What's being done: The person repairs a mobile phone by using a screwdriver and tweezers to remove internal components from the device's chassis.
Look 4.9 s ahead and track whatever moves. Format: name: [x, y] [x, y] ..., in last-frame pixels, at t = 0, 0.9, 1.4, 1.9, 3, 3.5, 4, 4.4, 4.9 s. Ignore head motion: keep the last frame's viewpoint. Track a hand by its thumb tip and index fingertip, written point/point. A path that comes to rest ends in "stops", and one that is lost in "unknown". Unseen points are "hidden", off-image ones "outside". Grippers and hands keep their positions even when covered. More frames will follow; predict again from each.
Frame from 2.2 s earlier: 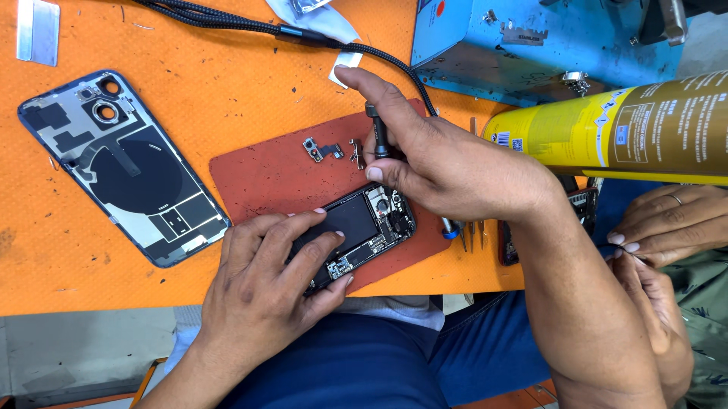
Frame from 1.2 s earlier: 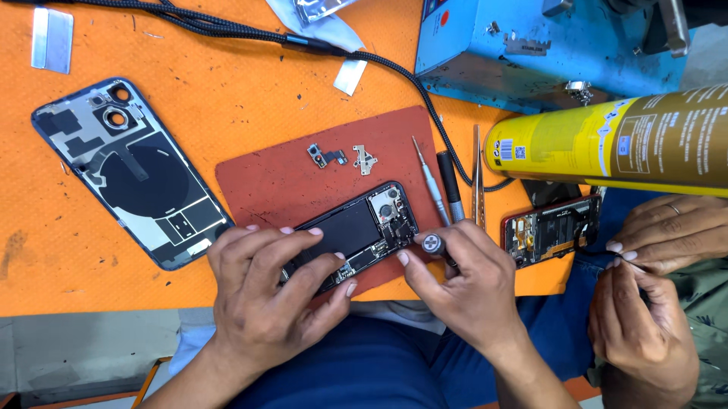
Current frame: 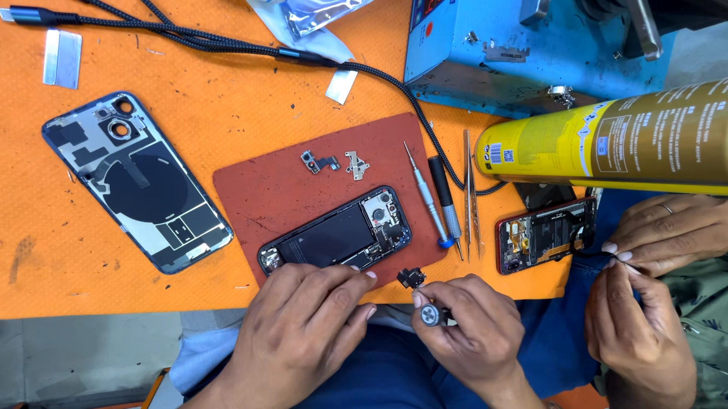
open black phone chassis: [336, 237] [319, 257] [327, 247] stops
black screwdriver with round cap: [436, 314] [368, 165] [402, 127] [424, 128] stops
screwdriver with black and grey handle: [445, 199] [445, 199] [445, 199] [445, 199] [464, 268] [454, 267] [444, 266] [433, 265] [424, 271]
small black speaker module: [411, 277] [339, 154] stops
left hand: [366, 313]/[366, 281] [324, 300]/[299, 244] [326, 296]/[304, 239] [326, 292]/[308, 240] [330, 295]/[312, 256] [330, 295]/[308, 262] stops
right hand: [422, 292]/[430, 286] [356, 177]/[359, 160] [400, 145]/[396, 98] [472, 200]/[475, 185] [431, 258]/[502, 255] [421, 257]/[486, 254] [419, 260]/[474, 251] [412, 265]/[452, 255] [406, 264]/[444, 262]

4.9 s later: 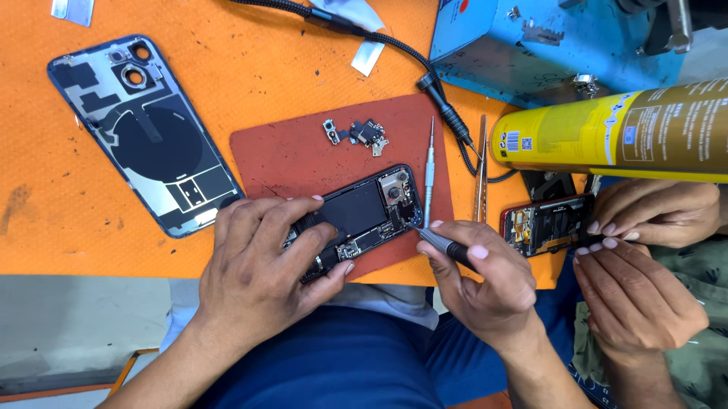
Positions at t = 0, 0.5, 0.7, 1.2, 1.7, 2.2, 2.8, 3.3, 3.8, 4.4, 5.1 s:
open black phone chassis: [350, 219] [349, 219] [350, 218] [351, 219] [351, 219] [352, 220] [350, 221] [335, 221] [342, 230] stops
screwdriver with black and grey handle: [453, 249] [445, 250] [452, 242] [458, 242] [460, 244] [464, 243] [484, 245] [439, 270] [486, 238] [459, 200] [459, 200]
left hand: [343, 273]/[324, 237] [342, 270]/[324, 236] [344, 270]/[324, 234] [345, 272]/[325, 238] [346, 272]/[326, 238] [344, 273]/[325, 237] [346, 276]/[329, 239] [343, 282]/[342, 266] [280, 257]/[274, 238] [325, 295]/[309, 235] [324, 253]/[321, 240]
right hand: [425, 245]/[478, 239] [428, 250]/[471, 242] [433, 249]/[479, 236] [434, 246]/[490, 238] [438, 244]/[495, 232] [435, 247]/[493, 236] [451, 243]/[525, 225] [419, 268]/[512, 225] [469, 231]/[498, 189] [406, 250]/[410, 218] [366, 267]/[361, 242]

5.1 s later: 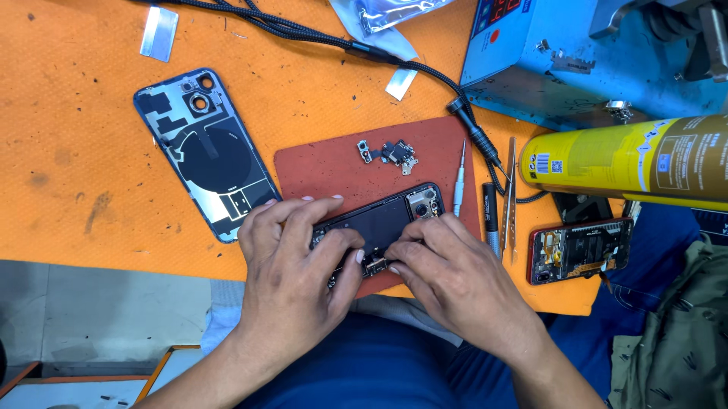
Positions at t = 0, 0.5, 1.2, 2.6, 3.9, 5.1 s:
left hand: [355, 259]/[353, 246] [353, 272]/[357, 255] [360, 278]/[359, 259] [366, 286]/[361, 262] [375, 284]/[365, 267] [364, 286]/[360, 271]
right hand: [394, 274]/[391, 251] [395, 268]/[391, 247] [401, 257]/[400, 255] [404, 263]/[390, 249] [438, 243]/[440, 234] [443, 265]/[440, 253]

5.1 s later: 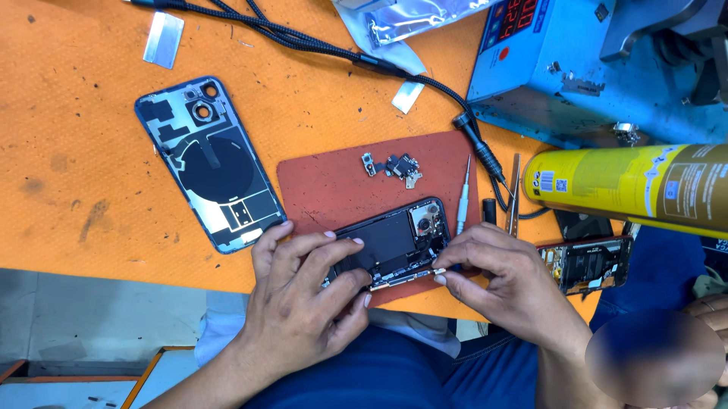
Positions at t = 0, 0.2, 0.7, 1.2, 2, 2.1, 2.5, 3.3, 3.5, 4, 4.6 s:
left hand: [364, 298]/[360, 283] [361, 299]/[360, 282] [362, 303]/[362, 283] [365, 297]/[362, 282] [365, 297]/[364, 279] [366, 297]/[365, 279] [368, 296]/[365, 279] [371, 298]/[367, 264] [356, 297]/[350, 243] [361, 302]/[341, 255] [364, 300]/[332, 247]
right hand: [444, 279]/[441, 267] [445, 281]/[443, 267] [445, 279]/[444, 266] [444, 277]/[443, 264] [437, 265]/[436, 247] [436, 262]/[435, 244] [438, 261]/[435, 240] [427, 268]/[425, 235] [428, 268]/[426, 234] [440, 274]/[431, 231] [451, 257]/[425, 218]

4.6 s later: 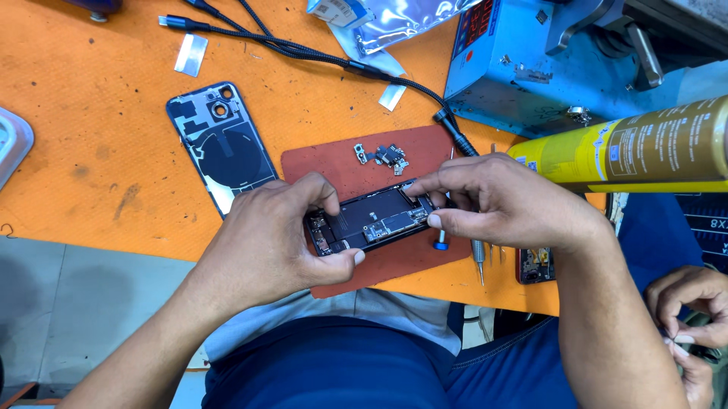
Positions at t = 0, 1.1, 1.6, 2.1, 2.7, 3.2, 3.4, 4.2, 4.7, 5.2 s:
open black phone chassis: [373, 220] [368, 222] [372, 227] [377, 223] [398, 231] [400, 235] [400, 234] [398, 229] [398, 226] [401, 223]
long metal tweezers: [494, 151] [494, 151] [494, 151] [494, 151] [494, 151] [494, 151] [494, 151] [515, 196] [494, 248] [467, 262]
left hand: [355, 260]/[325, 214] [350, 264]/[321, 218] [349, 278]/[327, 235] [344, 274]/[334, 236] [346, 263]/[357, 245] [357, 263]/[354, 251] [357, 262]/[354, 251] [363, 258]/[360, 245] stops
right hand: [431, 220]/[408, 193] [432, 223]/[407, 196] [422, 250]/[410, 217] [418, 253]/[417, 232] [419, 252]/[415, 239] [421, 251]/[417, 237] [424, 256]/[421, 239] [514, 225]/[529, 224] [456, 273]/[465, 253] [427, 265]/[456, 250]

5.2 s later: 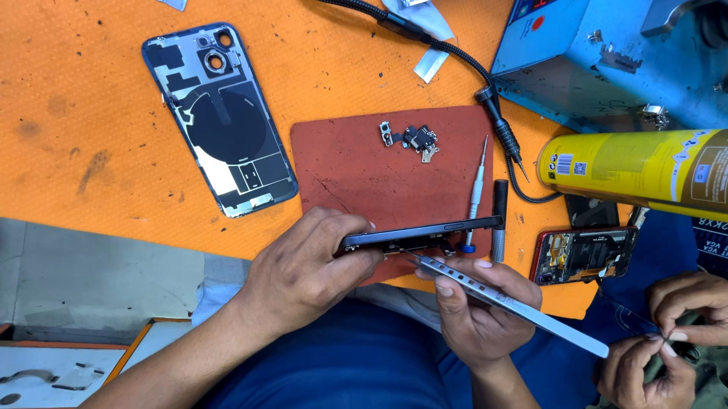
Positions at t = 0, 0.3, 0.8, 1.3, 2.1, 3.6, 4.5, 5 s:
long metal tweezers: [506, 303] [510, 304] [491, 310] [486, 317] [477, 324] [474, 330] [482, 327] [474, 330]
right hand: [446, 282]/[483, 270] [445, 284]/[489, 277] [438, 280]/[468, 279] [426, 281]/[456, 290] [419, 297]/[457, 289] [416, 301]/[439, 295] [417, 293]/[449, 289] [404, 293]/[440, 281]

